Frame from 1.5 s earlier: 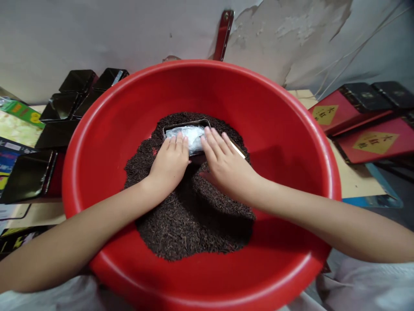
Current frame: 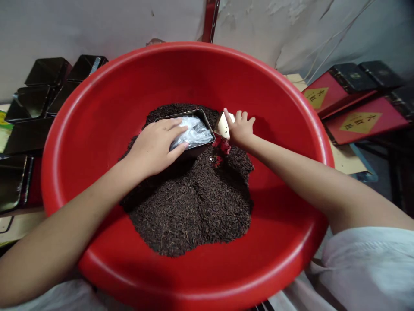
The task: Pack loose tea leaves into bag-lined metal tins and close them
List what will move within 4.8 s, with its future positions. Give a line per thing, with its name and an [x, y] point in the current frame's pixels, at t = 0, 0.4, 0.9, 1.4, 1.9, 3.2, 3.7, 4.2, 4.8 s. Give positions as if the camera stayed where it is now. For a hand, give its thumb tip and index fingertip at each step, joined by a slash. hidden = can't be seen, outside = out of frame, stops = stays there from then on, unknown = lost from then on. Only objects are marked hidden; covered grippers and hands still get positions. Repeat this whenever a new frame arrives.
red metal tea tin: [186, 136] [189, 137] [190, 137] [180, 136] [188, 142] [190, 142] [196, 141] [190, 139] [192, 142]
clear plastic liner bag: [192, 132] [193, 131] [193, 132] [174, 129] hidden hidden hidden hidden hidden
black tin lid: [225, 126] [221, 141] [231, 110] [192, 120] [188, 133] [191, 134] [198, 134] [190, 130] [191, 128]
left hand: [186, 142]/[188, 129] [187, 146]/[189, 130] [191, 148]/[192, 124] [198, 148]/[160, 106] [198, 161]/[175, 116] [195, 161]/[177, 117] unknown
right hand: [223, 137]/[225, 111] [220, 142]/[219, 131] [232, 115]/[224, 106] [207, 137]/[185, 102] [191, 167]/[182, 119] [193, 162]/[183, 116] [211, 108]/[204, 117] [200, 125]/[193, 119] [199, 163]/[193, 119]

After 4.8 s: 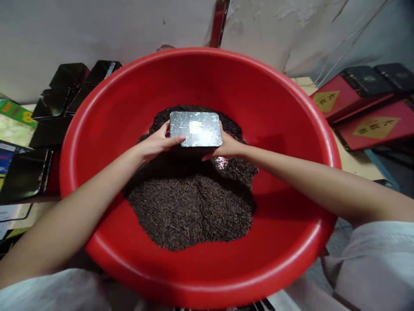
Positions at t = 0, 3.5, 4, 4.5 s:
red metal tea tin: [196, 142] [349, 126] [353, 124] [351, 130]
black tin lid: [196, 129] [383, 108] [382, 107] [389, 112]
left hand: [190, 140]/[181, 121] [407, 114]/[354, 106] [405, 112]/[354, 104] outside

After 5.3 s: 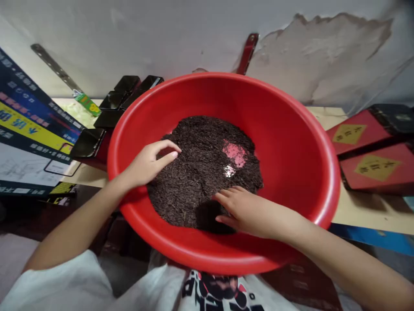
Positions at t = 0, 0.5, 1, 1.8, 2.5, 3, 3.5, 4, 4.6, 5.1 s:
large red plastic basin: [223, 173] [206, 172] [205, 171] [213, 168] stops
red metal tea tin: [92, 148] [92, 148] [92, 148] [92, 147] [113, 120] [147, 74] [215, 128] [206, 138] [208, 140] [203, 143]
black tin lid: hidden hidden hidden hidden hidden hidden [214, 136] [206, 146] [211, 150] [204, 156]
left hand: [179, 153]/[180, 154] [119, 149]/[111, 139] [125, 158]/[120, 146] [109, 157]/[92, 150] unknown
right hand: [215, 213]/[213, 203] [259, 143]/[277, 134] unknown

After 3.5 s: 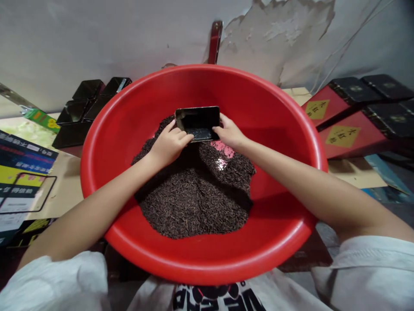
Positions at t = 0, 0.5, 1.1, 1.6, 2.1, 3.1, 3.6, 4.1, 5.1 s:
red metal tea tin: [198, 124] [191, 136] [194, 138] [189, 142] [186, 142] [201, 138] [203, 136] [194, 149] [198, 146]
black tin lid: [199, 133] [193, 146] [198, 148] [193, 156] [192, 156] [153, 115] [163, 146] [156, 146] [156, 146]
clear plastic liner bag: hidden hidden hidden hidden hidden [197, 138] [199, 137] [195, 156] [197, 139]
left hand: [189, 141]/[193, 138] [194, 154]/[187, 137] [196, 154]/[192, 145] [183, 158]/[188, 141] [183, 152]/[197, 147] [146, 122]/[152, 110] [168, 158]/[167, 154] [190, 155]/[196, 146] [185, 138]/[186, 134]
right hand: [212, 129]/[205, 115] [207, 142]/[204, 123] [211, 142]/[204, 123] [207, 151]/[201, 129] [204, 153]/[199, 131] [219, 125]/[210, 122] [220, 126]/[214, 129] [207, 136]/[198, 133] [212, 125]/[210, 122]

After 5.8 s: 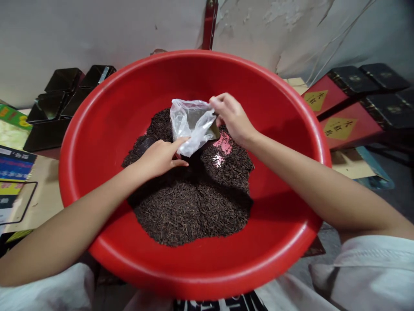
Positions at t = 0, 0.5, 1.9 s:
red metal tea tin: [197, 135] [193, 138] [190, 141]
left hand: [186, 162]/[189, 141] [173, 129]/[163, 157] [158, 124]/[161, 128]
right hand: [207, 103]/[209, 109] [210, 108]/[215, 112] [206, 101]/[209, 118]

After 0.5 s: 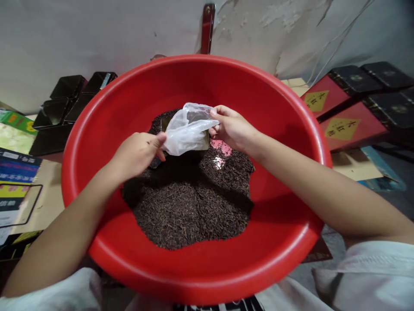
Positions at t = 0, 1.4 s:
left hand: [170, 133]/[161, 161] [157, 127]/[160, 131]

